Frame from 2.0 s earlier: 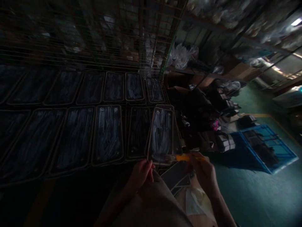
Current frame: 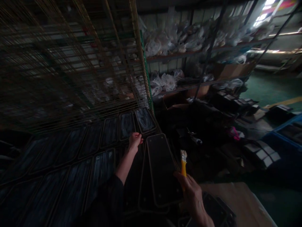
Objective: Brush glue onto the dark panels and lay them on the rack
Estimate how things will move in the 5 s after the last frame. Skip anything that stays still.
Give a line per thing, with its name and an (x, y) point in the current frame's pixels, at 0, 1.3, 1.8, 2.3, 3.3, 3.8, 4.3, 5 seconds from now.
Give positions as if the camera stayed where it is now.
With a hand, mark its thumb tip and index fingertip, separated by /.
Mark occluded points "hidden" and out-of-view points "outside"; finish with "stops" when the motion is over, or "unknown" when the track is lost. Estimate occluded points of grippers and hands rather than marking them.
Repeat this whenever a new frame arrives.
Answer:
yellow-handled glue brush: (184, 166) (190, 186) outside outside outside outside outside (172, 157)
left hand: (143, 133)/(143, 133) (154, 173)/(151, 162) (154, 210)/(148, 202) (155, 206)/(146, 202) (159, 210)/(148, 204) (160, 211)/(150, 204) (161, 205)/(153, 202) (153, 205)/(151, 205)
right hand: (183, 182)/(176, 174) (186, 207)/(179, 194) outside outside outside outside outside (179, 164)/(175, 158)

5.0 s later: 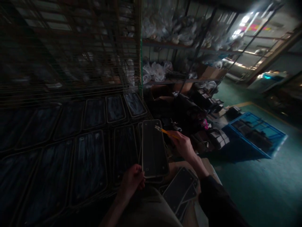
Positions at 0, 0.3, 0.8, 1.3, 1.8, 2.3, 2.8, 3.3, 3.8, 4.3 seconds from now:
yellow-handled glue brush: (166, 132) (160, 125) (163, 152) (154, 152) (148, 126) (155, 168) (155, 123) (162, 158) (168, 167) (158, 135)
right hand: (171, 137)/(168, 133) (162, 128)/(160, 125) (168, 158)/(163, 153) (161, 151)/(156, 149) (151, 130)/(148, 127) (163, 166)/(158, 165) (160, 126)/(157, 124) (171, 159)/(165, 157) (178, 169)/(172, 165) (164, 141)/(160, 138)

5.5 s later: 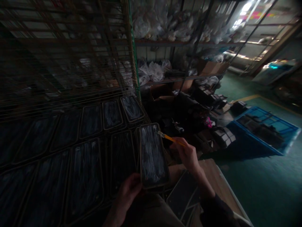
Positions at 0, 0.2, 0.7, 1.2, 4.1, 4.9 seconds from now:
yellow-handled glue brush: (168, 137) (156, 133) (178, 141) (165, 182) (184, 188) (189, 177)
dark panel with tan edging: (152, 154) (151, 154) (153, 151) (154, 149) (148, 141) (134, 146)
left hand: (145, 181)/(144, 178) (144, 182)/(142, 176) (142, 182)/(145, 175) (147, 182)/(145, 182) (149, 175)/(147, 170) (105, 191)/(104, 168)
right hand: (176, 143)/(172, 139) (161, 140)/(157, 136) (173, 149)/(170, 144) (179, 196)/(172, 190) (172, 192)/(173, 188) (173, 183)/(178, 182)

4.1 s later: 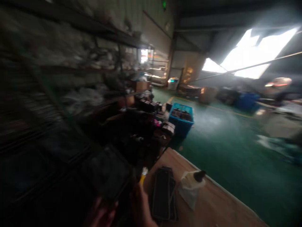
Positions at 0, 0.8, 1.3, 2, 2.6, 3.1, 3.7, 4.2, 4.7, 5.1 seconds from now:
yellow-handled glue brush: (143, 178) (144, 168) (143, 168) (142, 172) (144, 174) (140, 175) (183, 193) (168, 183) (163, 175) (164, 206)
dark panel with tan edging: (108, 172) (87, 192) (84, 203) (75, 208) (75, 208) (75, 208) (75, 208) hidden hidden hidden
dark panel with tan edging: hidden (116, 179) (112, 181) (112, 184) (111, 187) (109, 197) (159, 185) (157, 192) stops
left hand: (105, 197)/(102, 195) outside outside outside unknown
right hand: (134, 190)/(135, 188) (134, 183)/(139, 181) (134, 183)/(139, 181) (132, 189)/(137, 187) (134, 189)/(138, 189) (130, 195)/(134, 193) (179, 207)/(174, 200) (172, 190)/(168, 186) (166, 183)/(164, 180) (169, 213)/(165, 210)

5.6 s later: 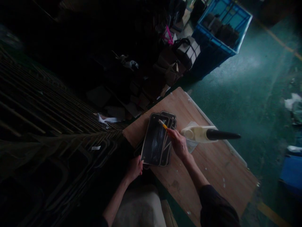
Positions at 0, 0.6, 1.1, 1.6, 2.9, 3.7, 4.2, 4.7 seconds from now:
yellow-handled glue brush: (165, 127) (156, 160) (157, 144) (159, 124) (159, 141) (169, 126) (162, 157) (154, 166)
right hand: (169, 135)/(166, 130) (162, 164)/(159, 162) (164, 143)/(161, 143) (167, 124)/(165, 124) (162, 153)/(159, 148) (171, 135)/(169, 130) (166, 170)/(163, 164) (163, 173)/(159, 169)

